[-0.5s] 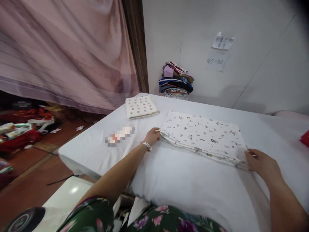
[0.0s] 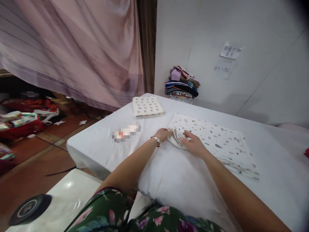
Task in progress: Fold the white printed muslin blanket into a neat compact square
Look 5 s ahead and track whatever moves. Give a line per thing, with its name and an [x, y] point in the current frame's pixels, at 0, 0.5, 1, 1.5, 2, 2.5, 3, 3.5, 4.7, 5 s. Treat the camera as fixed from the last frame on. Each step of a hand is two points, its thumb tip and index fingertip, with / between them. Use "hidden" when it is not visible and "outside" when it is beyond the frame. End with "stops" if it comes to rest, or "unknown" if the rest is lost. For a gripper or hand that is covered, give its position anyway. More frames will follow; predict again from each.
white muslin blanket with small colorful prints: [211, 140] [208, 140] [210, 140] [209, 139] [202, 133] [200, 133] stops
right hand: [181, 139]/[183, 132] [171, 137]/[170, 133] [173, 137]/[170, 137] [172, 139]/[169, 138] [190, 152]/[186, 145] [256, 165]/[260, 171] [250, 163]/[261, 171] [249, 164]/[260, 171] [248, 167]/[256, 172] [249, 168]/[259, 173]

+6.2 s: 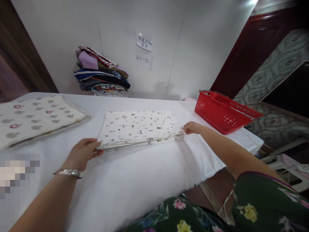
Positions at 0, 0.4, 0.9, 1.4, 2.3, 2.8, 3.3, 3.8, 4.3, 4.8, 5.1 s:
white muslin blanket with small colorful prints: [141, 128] [141, 128] [141, 127] [141, 127] [141, 126] [144, 126] [148, 120] [147, 120] [148, 119] [147, 125] [148, 124]
left hand: [103, 142]/[97, 141] [103, 142]/[97, 141] [103, 143]/[97, 142] [103, 143]/[98, 142] [104, 143]/[98, 143] [104, 140]/[99, 142] [103, 85]/[103, 84] [106, 73]/[107, 73] [102, 89]/[102, 88] [104, 141]/[98, 138] [105, 140]/[98, 138]

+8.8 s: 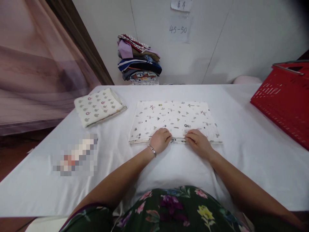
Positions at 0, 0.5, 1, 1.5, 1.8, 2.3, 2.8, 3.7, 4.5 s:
left hand: [172, 137]/[172, 138] [173, 140]/[172, 140] [171, 136]/[171, 138] [171, 138]/[173, 136] [169, 137]/[172, 139] [174, 140]/[174, 139] [173, 138]/[173, 140] [174, 138]/[174, 140] [176, 142]/[174, 141]
right hand: [187, 138]/[184, 138] [187, 141]/[184, 139] [188, 138]/[185, 136] [188, 138]/[185, 136] [190, 138]/[185, 139] [188, 142]/[183, 139] [186, 141]/[183, 138] [185, 141]/[182, 137] [179, 140]/[177, 137]

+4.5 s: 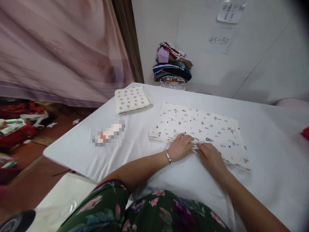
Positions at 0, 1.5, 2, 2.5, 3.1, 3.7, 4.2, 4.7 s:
white muslin blanket with small colorful prints: [200, 131] [198, 130] [201, 133] [201, 133] [202, 134] [201, 134] [202, 135] [204, 136]
left hand: [194, 150]/[192, 148] [175, 143]/[177, 144] [166, 138]/[169, 137] [150, 136]/[158, 133] [146, 136]/[156, 130] [149, 135]/[153, 134] stops
right hand: [198, 150]/[196, 146] [186, 146]/[182, 143] [186, 148]/[182, 144] [186, 148]/[181, 145] stops

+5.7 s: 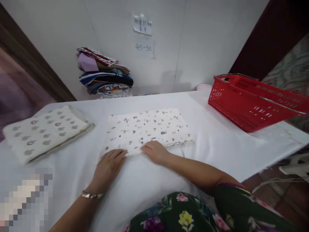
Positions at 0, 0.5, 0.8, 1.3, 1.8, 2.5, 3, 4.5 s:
right hand: [146, 152]/[142, 150] [192, 141]/[187, 137] [200, 137]/[198, 137] [191, 136]/[194, 139] [190, 137]/[195, 140] [189, 139]/[195, 141] [187, 140]/[194, 142] [190, 138]/[196, 141]

